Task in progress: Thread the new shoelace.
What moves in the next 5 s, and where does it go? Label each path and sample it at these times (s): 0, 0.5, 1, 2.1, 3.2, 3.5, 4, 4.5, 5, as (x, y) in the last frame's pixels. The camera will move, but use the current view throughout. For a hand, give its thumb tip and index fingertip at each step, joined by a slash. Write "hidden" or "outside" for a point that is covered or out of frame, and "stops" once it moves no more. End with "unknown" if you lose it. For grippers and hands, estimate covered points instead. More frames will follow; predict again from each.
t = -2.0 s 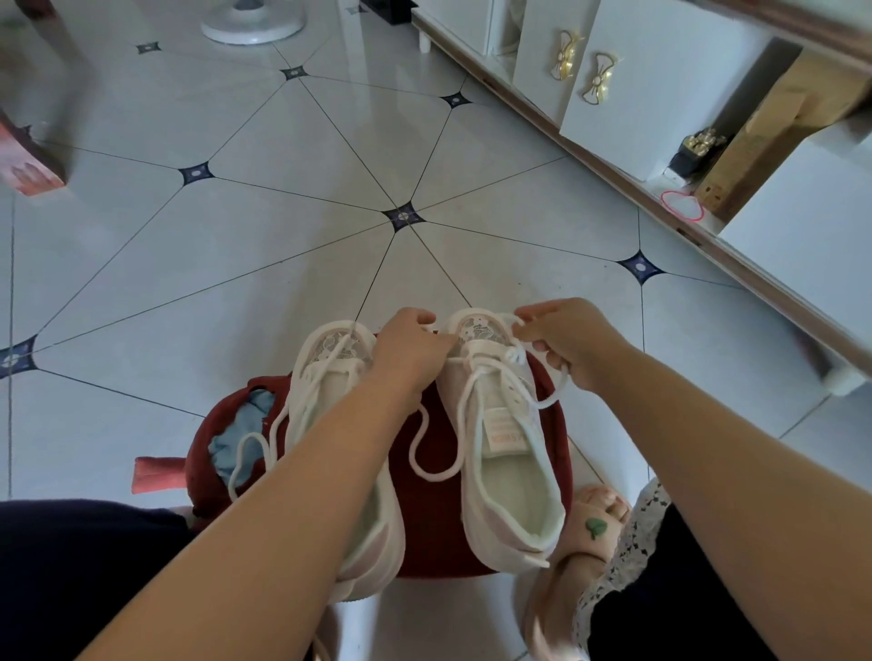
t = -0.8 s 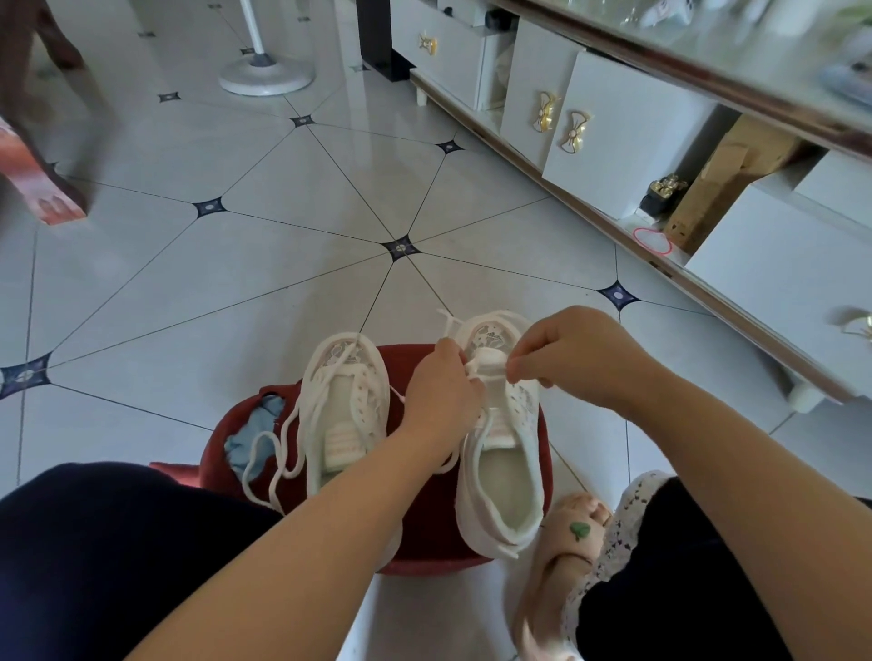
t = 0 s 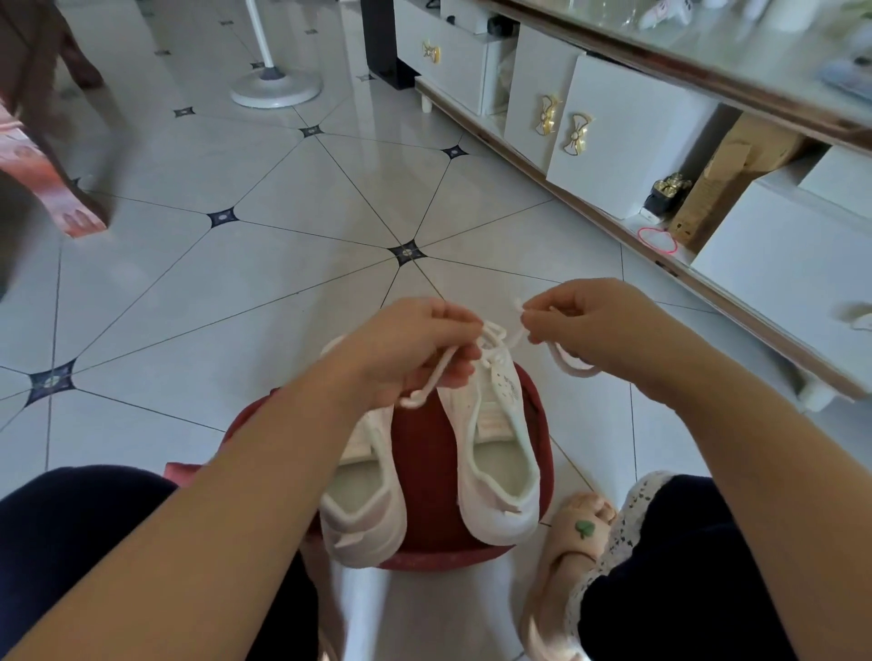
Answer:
white shoelace: (493, 343) (513, 328) (498, 337) (497, 337) (429, 344) (407, 358) (446, 362) (486, 349) (456, 369)
left hand: (476, 334)/(481, 331) (497, 275)/(485, 242) (493, 347)/(451, 360) (494, 290)/(509, 271) (406, 270)/(411, 263) (339, 252)/(338, 256) (384, 342)/(399, 354) (479, 348)/(463, 338) (450, 383)/(441, 401)
right hand: (517, 308)/(516, 318) (549, 260)/(507, 241) (546, 307)/(526, 307) (489, 237)/(482, 217) (476, 380)/(496, 331) (507, 382)/(510, 373) (504, 371)/(509, 367) (504, 372)/(510, 373) (497, 372)/(500, 379)

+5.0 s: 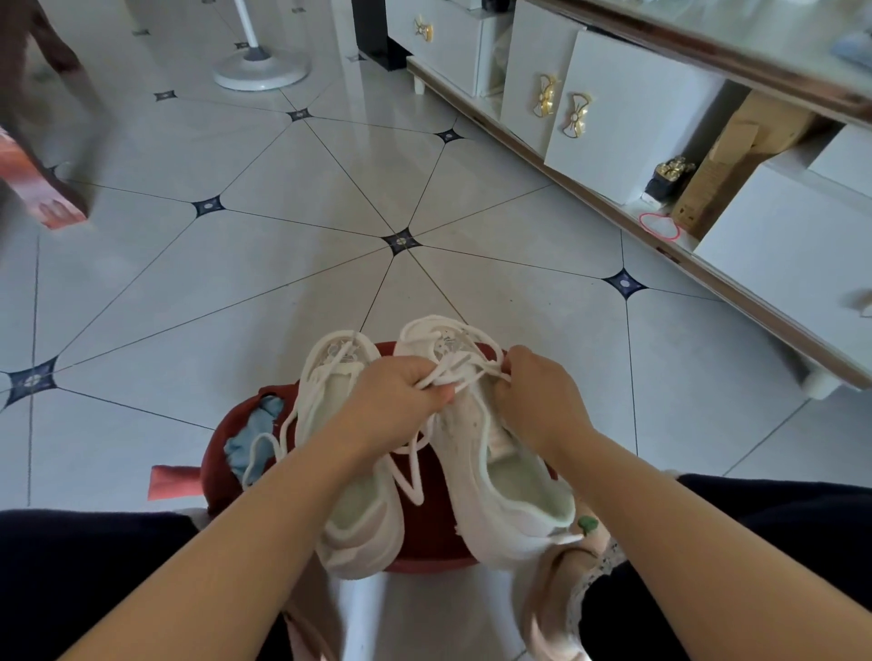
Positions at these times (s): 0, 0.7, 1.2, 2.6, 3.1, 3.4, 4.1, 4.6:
white sneaker: (490, 442) (477, 438) (495, 432) (467, 449) (465, 453) (466, 449) (467, 450) (475, 435)
white shoelace: (455, 368) (434, 386) (484, 356) (461, 362) (454, 366) (459, 362) (469, 373) (436, 368)
left hand: (449, 383)/(439, 402) (453, 372)/(423, 390) (484, 361)/(466, 383) (460, 365)/(463, 382) (448, 346)/(446, 378) (437, 356)/(463, 341) (475, 362)/(470, 363) (418, 374)/(425, 379)
right hand: (498, 368)/(501, 376) (488, 362)/(501, 361) (508, 364)/(519, 372) (481, 393)/(489, 386) (482, 400)/(490, 391) (479, 398)/(489, 389) (479, 396)/(489, 390) (500, 380)/(509, 389)

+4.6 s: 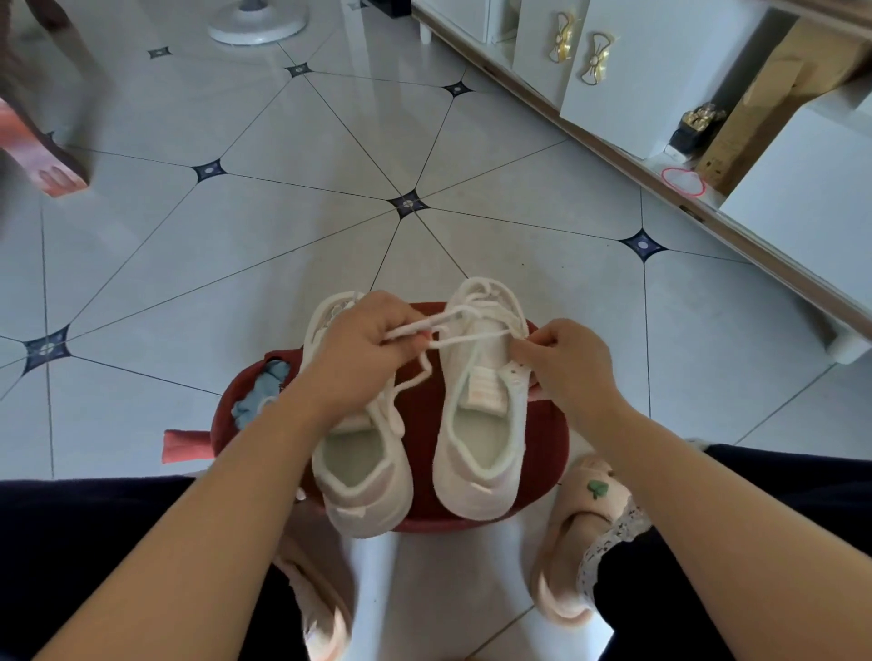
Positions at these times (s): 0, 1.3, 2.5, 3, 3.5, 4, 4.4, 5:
white shoelace: (443, 330) (454, 304) (443, 319) (452, 323) (465, 325) (468, 328) (465, 320) (473, 314)
left hand: (424, 336)/(431, 341) (458, 305)/(470, 319) (465, 341)/(433, 322) (439, 327)/(425, 343) (426, 324)/(420, 333) (439, 325)/(431, 336) (459, 325)/(445, 343) (451, 312)/(446, 309)
right hand: (510, 342)/(520, 352) (478, 310)/(497, 321) (459, 338)/(455, 340) (481, 336)/(476, 337) (514, 294)/(503, 307) (502, 304)/(489, 316) (478, 317)/(478, 316) (507, 299)/(501, 280)

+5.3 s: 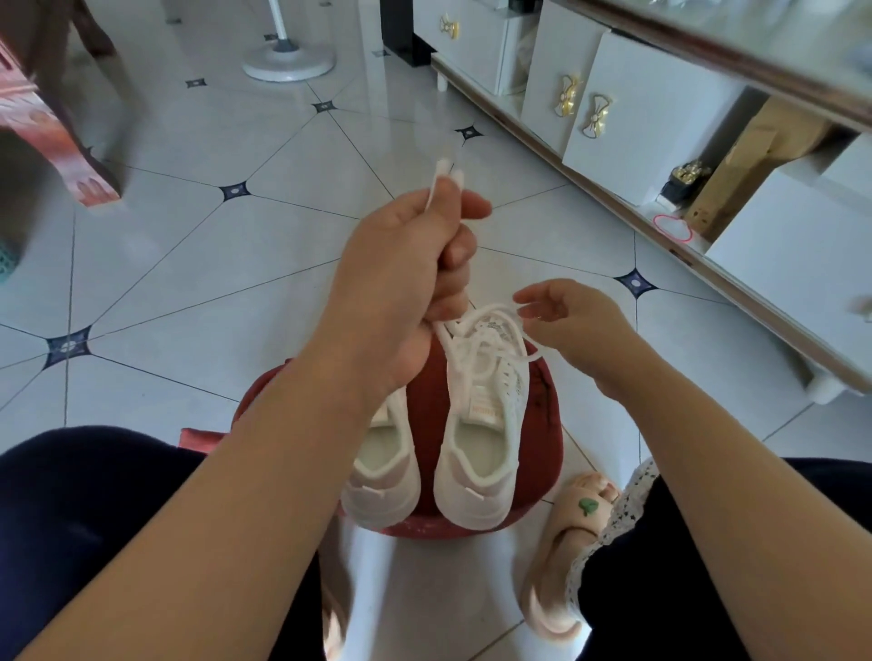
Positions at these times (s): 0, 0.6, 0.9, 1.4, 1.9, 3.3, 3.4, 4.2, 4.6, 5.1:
white shoelace: (466, 319) (449, 330) (479, 367) (556, 314) (518, 308) (518, 351) (520, 353) (512, 350) (497, 348) (494, 345)
left hand: (455, 177)/(485, 215) (377, 117)/(422, 150) (381, 281)/(380, 297) (473, 292)/(452, 261) (469, 275)/(482, 277) (512, 363)/(501, 348) (509, 367)/(500, 353) (480, 324)/(479, 321) (458, 261)/(461, 276) (485, 305)/(503, 299)
right hand: (520, 321)/(510, 297) (485, 431)/(486, 444) (566, 373)/(560, 404) (573, 264)/(553, 274) (582, 250)/(566, 251) (523, 335)/(533, 323) (527, 344)/(541, 342) (548, 335)/(535, 341) (546, 327)/(531, 338) (520, 325)/(508, 331)

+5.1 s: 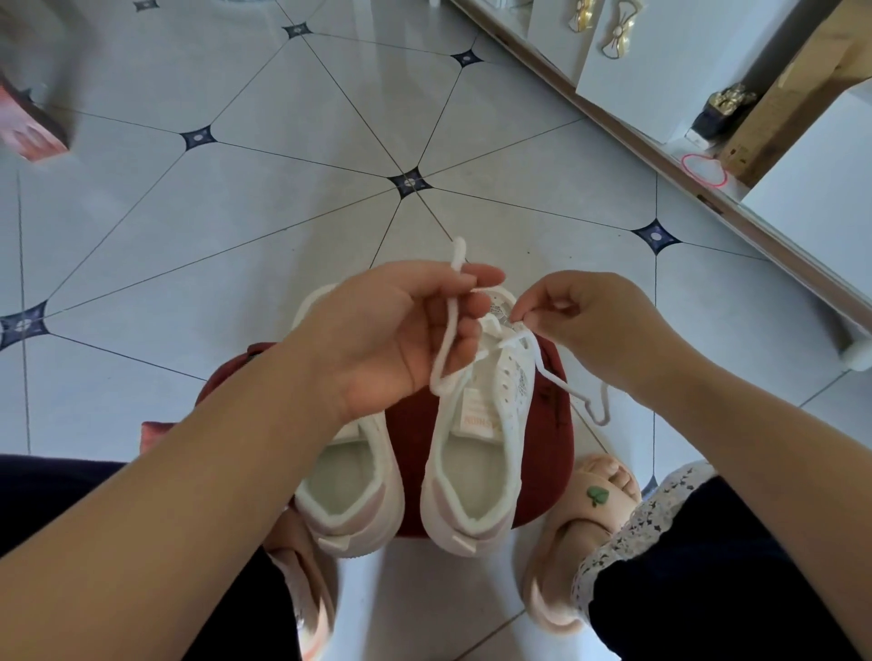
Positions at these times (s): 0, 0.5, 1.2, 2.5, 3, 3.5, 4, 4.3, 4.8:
white shoelace: (490, 346) (462, 352) (461, 358) (459, 363) (461, 357) (498, 353) (513, 334) (503, 354) (518, 324)
left hand: (477, 299)/(503, 290) (415, 313)/(388, 279) (468, 340)/(461, 330) (461, 338)/(455, 331) (490, 333)/(462, 344) (460, 332)/(452, 319) (467, 335)/(458, 321) (475, 338)/(460, 321) (476, 329)/(452, 314)
right hand: (526, 313)/(510, 321) (468, 309)/(461, 313) (459, 305)/(470, 289) (456, 363)/(459, 351) (480, 346)/(475, 357) (551, 376)/(560, 378) (616, 291)/(628, 293) (522, 326)/(516, 342) (640, 228)/(641, 234)

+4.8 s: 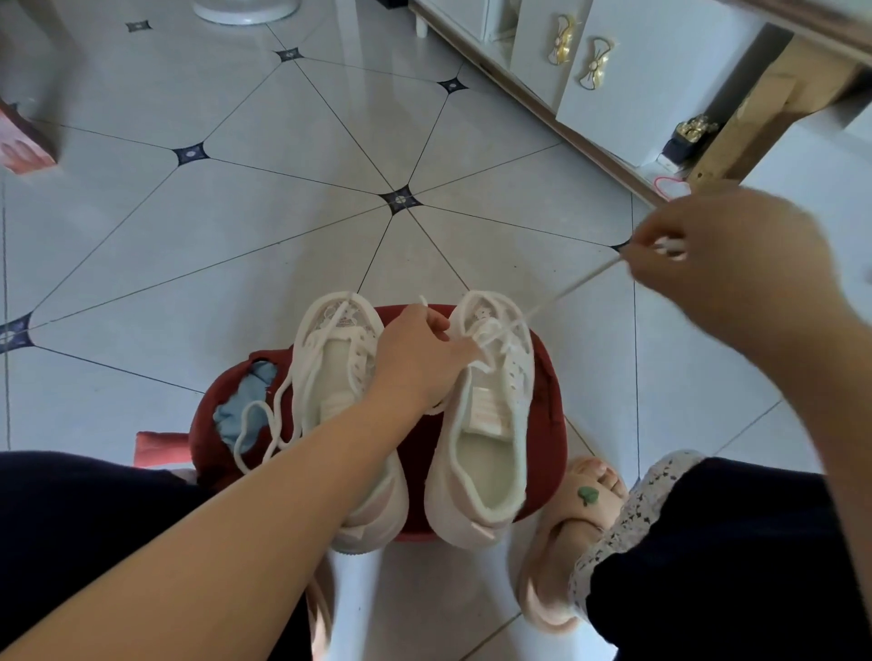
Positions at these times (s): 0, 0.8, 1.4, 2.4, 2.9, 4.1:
white shoelace: (515, 324) (480, 341) (530, 361) (545, 356) (496, 366) (512, 359)
left hand: (476, 330)/(453, 317) (484, 335)/(476, 318) (467, 338)/(466, 315) (460, 337)/(466, 320) (460, 283)/(490, 277) (481, 311)/(494, 312)
right hand: (624, 236)/(625, 242) (483, 337)/(495, 351) (604, 377)/(642, 393) (566, 295)/(577, 312) (506, 347)/(494, 328) (582, 288)/(574, 292)

